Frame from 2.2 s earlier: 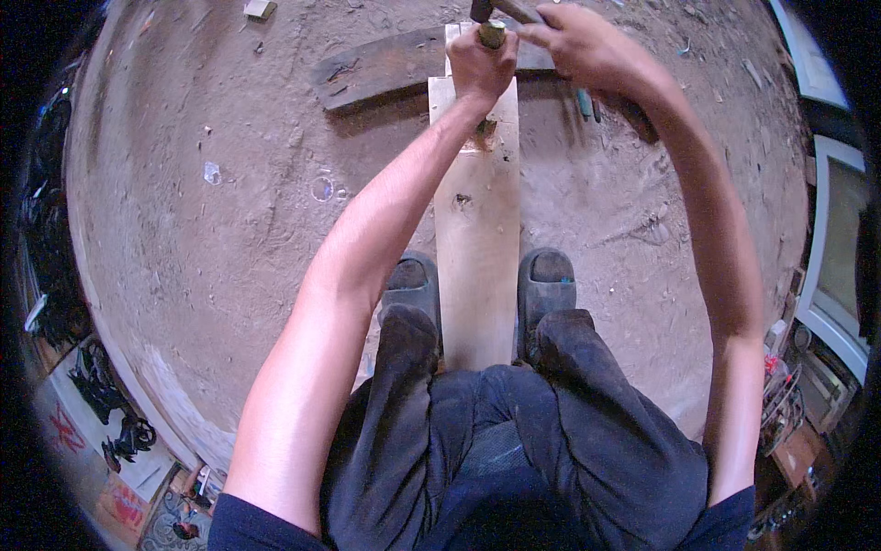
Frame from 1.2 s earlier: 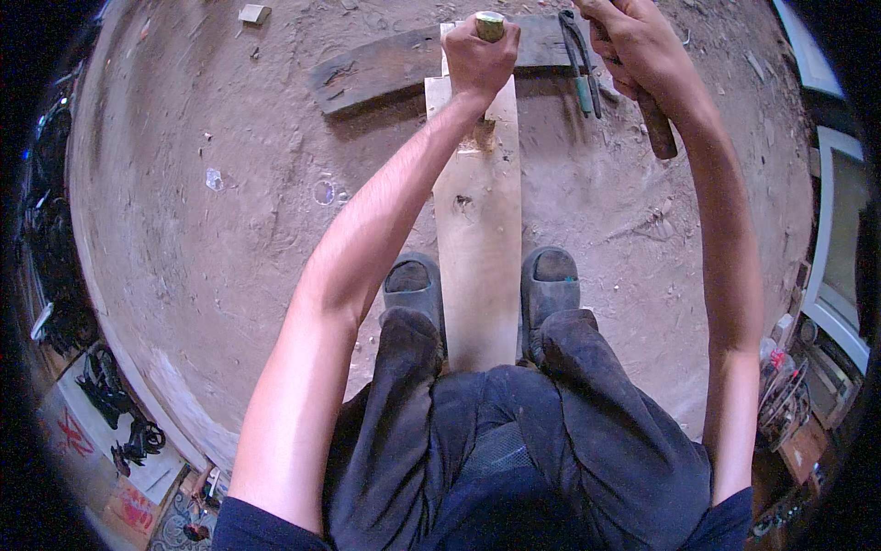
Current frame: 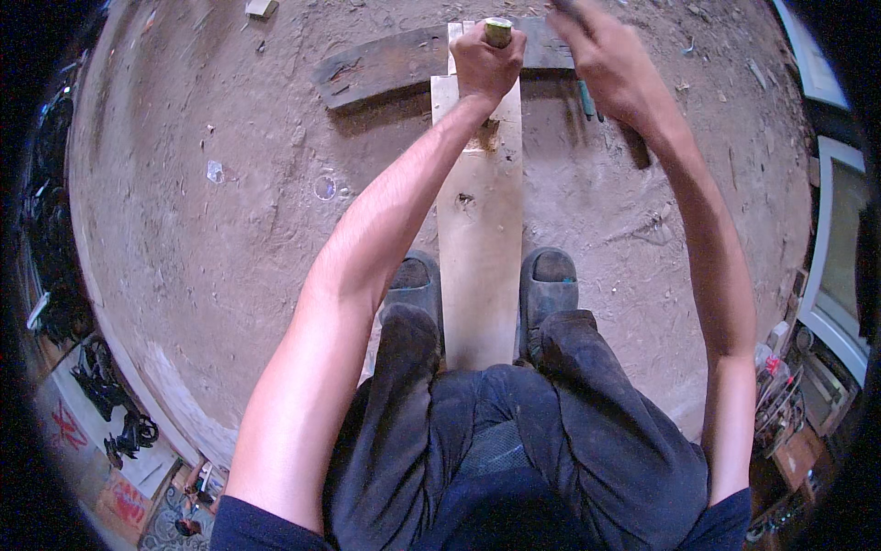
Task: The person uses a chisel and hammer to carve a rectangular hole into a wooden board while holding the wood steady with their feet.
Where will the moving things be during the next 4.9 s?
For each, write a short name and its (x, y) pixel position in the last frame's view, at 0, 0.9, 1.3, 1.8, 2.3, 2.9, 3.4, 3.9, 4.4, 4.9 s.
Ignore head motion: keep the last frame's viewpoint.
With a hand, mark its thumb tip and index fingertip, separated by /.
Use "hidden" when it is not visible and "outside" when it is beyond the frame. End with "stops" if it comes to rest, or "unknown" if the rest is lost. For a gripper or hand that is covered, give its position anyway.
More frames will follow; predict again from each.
hammer with wooden handle: (597, 62) (631, 68) (633, 74) (638, 78) (648, 76) (641, 55) (581, 67) (629, 60) (585, 59) (612, 44)
left hand: (516, 33)/(504, 46) (502, 20)/(492, 37) (510, 21)/(505, 38) (503, 28)/(497, 46) (529, 32)/(516, 49) (520, 26)/(509, 42) (526, 30)/(514, 43) (527, 30)/(518, 42) (522, 28)/(510, 42) (533, 32)/(517, 43)
right hand: (546, 22)/(557, 38) (599, 3)/(612, 36) (598, 14)/(615, 44) (605, 24)/(622, 54) (612, 5)/(621, 33) outside/(584, 8) (550, 39)/(565, 45) (588, 2)/(590, 24) (562, 18)/(570, 33) outside/(580, 12)

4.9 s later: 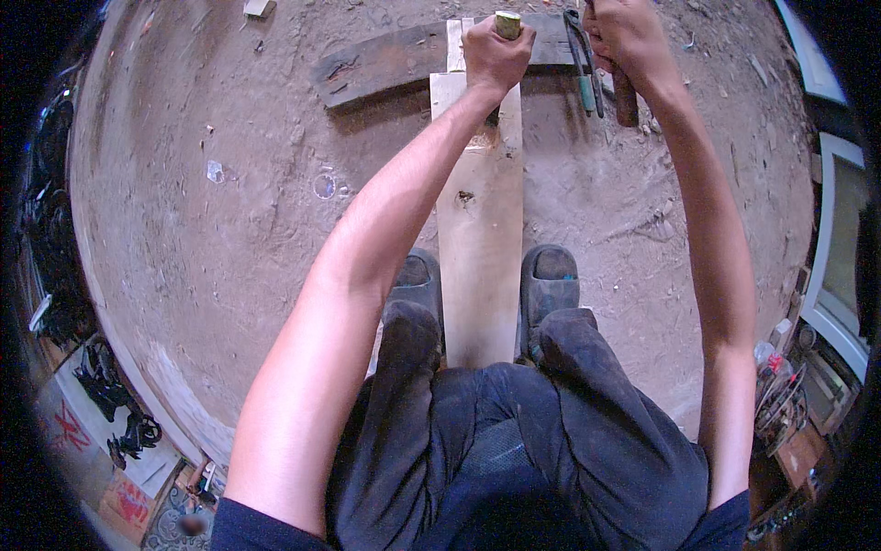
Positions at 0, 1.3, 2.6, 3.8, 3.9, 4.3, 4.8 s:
hammer with wooden handle: (613, 39) (594, 35) (614, 27) (604, 27) (584, 29) (598, 28) (600, 26)
left hand: (532, 27)/(516, 39) (523, 32)/(513, 43) (522, 34)/(511, 47) (518, 39)/(512, 56) stops
right hand: outside/(580, 7) outside/(576, 26) outside/(586, 12) outside/(584, 18) (556, 7)/(580, 31) (565, 4)/(581, 20) (565, 7)/(577, 19)

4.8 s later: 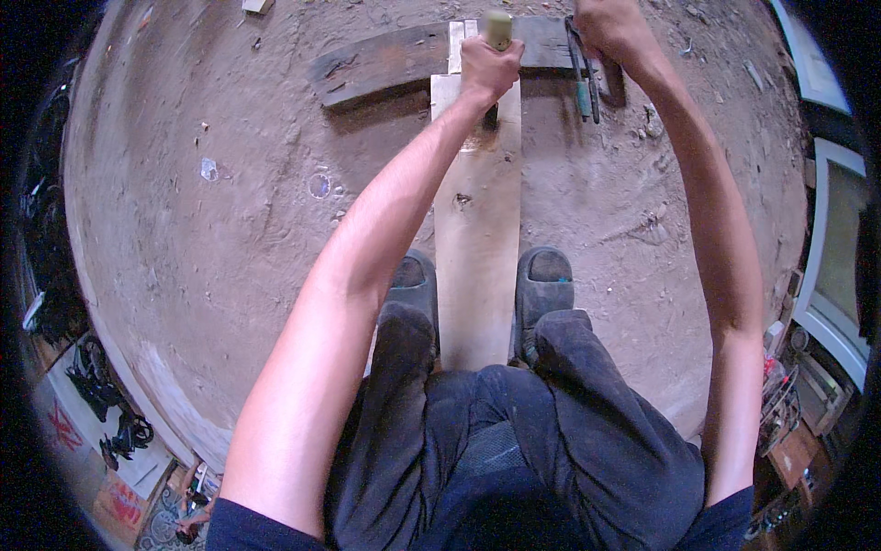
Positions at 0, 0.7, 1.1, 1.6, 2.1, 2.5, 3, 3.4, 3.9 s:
chisel with yellow-green handle: (494, 74) (489, 79) (478, 88) (495, 94) (523, 113) (527, 112) (528, 110) (522, 103) (523, 102)
hammer with wooden handle: (597, 30) (612, 47) (607, 90) (628, 110) (631, 115) (633, 120) (632, 123) (632, 125) (634, 130)
left hand: (517, 46)/(512, 64) (511, 50)/(505, 68) (505, 73)/(490, 87) (525, 89)/(504, 94) (561, 121)/(548, 115) (564, 122)/(553, 117) (563, 118)/(553, 112) (565, 108)/(551, 102) (559, 110)/(551, 102)
right hand: (563, 11)/(574, 23) (582, 21)/(589, 37) (583, 77)/(596, 90) (604, 96)/(613, 111) (609, 102)/(623, 118) (612, 106)/(625, 122) (610, 110)/(619, 125) (610, 114)/(619, 126) (617, 116)/(618, 125)

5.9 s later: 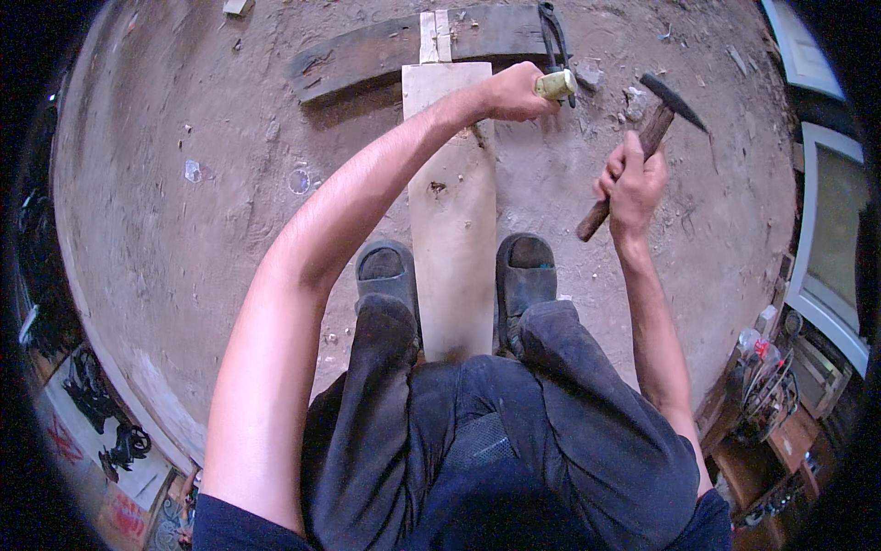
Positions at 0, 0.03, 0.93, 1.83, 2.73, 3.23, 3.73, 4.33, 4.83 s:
chisel with yellow-green handle: (516, 99) (516, 100) (516, 98) (518, 100) (525, 100) (537, 149) (507, 88) (497, 93) (495, 100)
hammer with wooden handle: (636, 157) (626, 166) (626, 157) (638, 168) (646, 163) (652, 172) (648, 171) (655, 193) (628, 194)
left hand: (552, 113)/(534, 112) (552, 114)/(535, 113) (547, 112)/(532, 112) (550, 106)/(535, 102) (541, 107)/(536, 101) (549, 164)/(545, 157) (544, 94)/(530, 96) (538, 93)/(520, 95) (528, 104)/(515, 96)
right hand: (621, 134)/(619, 152) (612, 138)/(613, 157) (620, 125)/(618, 150) (636, 136)/(631, 157) (649, 132)/(642, 152) (658, 142)/(648, 159) (649, 140)/(643, 158) (658, 162)/(648, 176) (624, 164)/(612, 174)

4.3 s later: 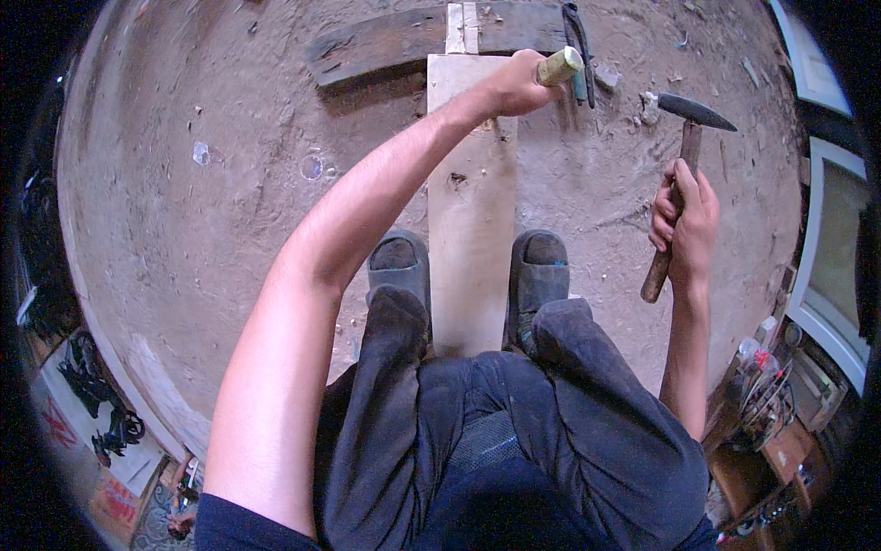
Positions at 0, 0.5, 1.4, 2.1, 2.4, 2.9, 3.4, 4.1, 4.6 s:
hammer with wooden handle: (677, 196) (653, 194) (673, 154) (675, 165) (663, 198) (645, 216) (641, 208) (623, 214) (620, 224)
left hand: (566, 90)/(547, 90) (555, 100)/(542, 92) (558, 103)/(547, 97) (560, 107)/(544, 98) stops
right hand: (682, 165)/(671, 179) (651, 165)/(638, 173) (669, 126)/(654, 139) (668, 146)/(659, 132) (721, 189)/(659, 196) (687, 183)/(646, 210) (641, 177)/(634, 194) (665, 176)/(629, 197) (601, 183)/(601, 193)

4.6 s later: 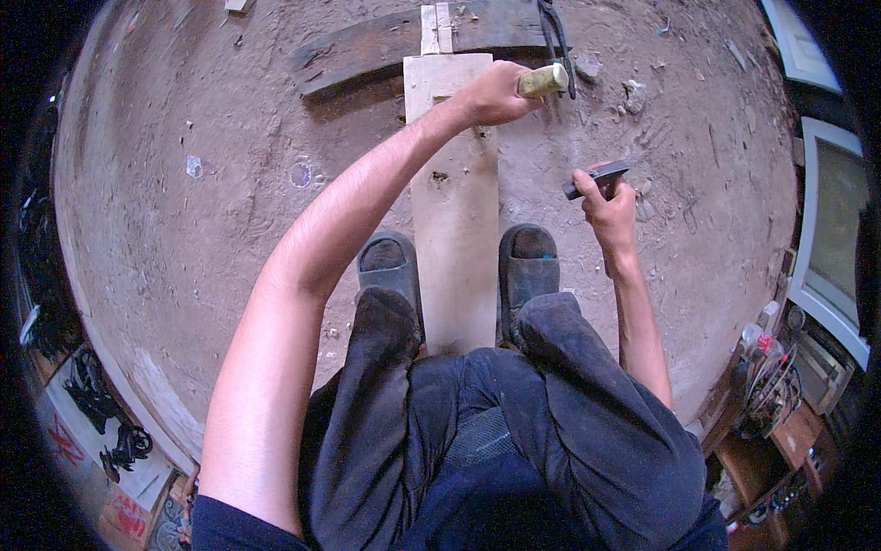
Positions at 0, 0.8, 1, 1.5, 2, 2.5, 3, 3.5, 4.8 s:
hammer with wooden handle: (603, 211) (589, 238) (601, 250) (601, 289) (602, 278) (628, 267) (598, 253) (657, 256) (608, 154)
right hand: (580, 171)/(582, 181) (576, 216)/(569, 175) (591, 229)/(584, 194) (601, 298)/(605, 261) (607, 292)/(606, 273) (632, 284)/(627, 262) (612, 272)/(609, 255) (673, 288)/(671, 257) (594, 176)/(609, 204)

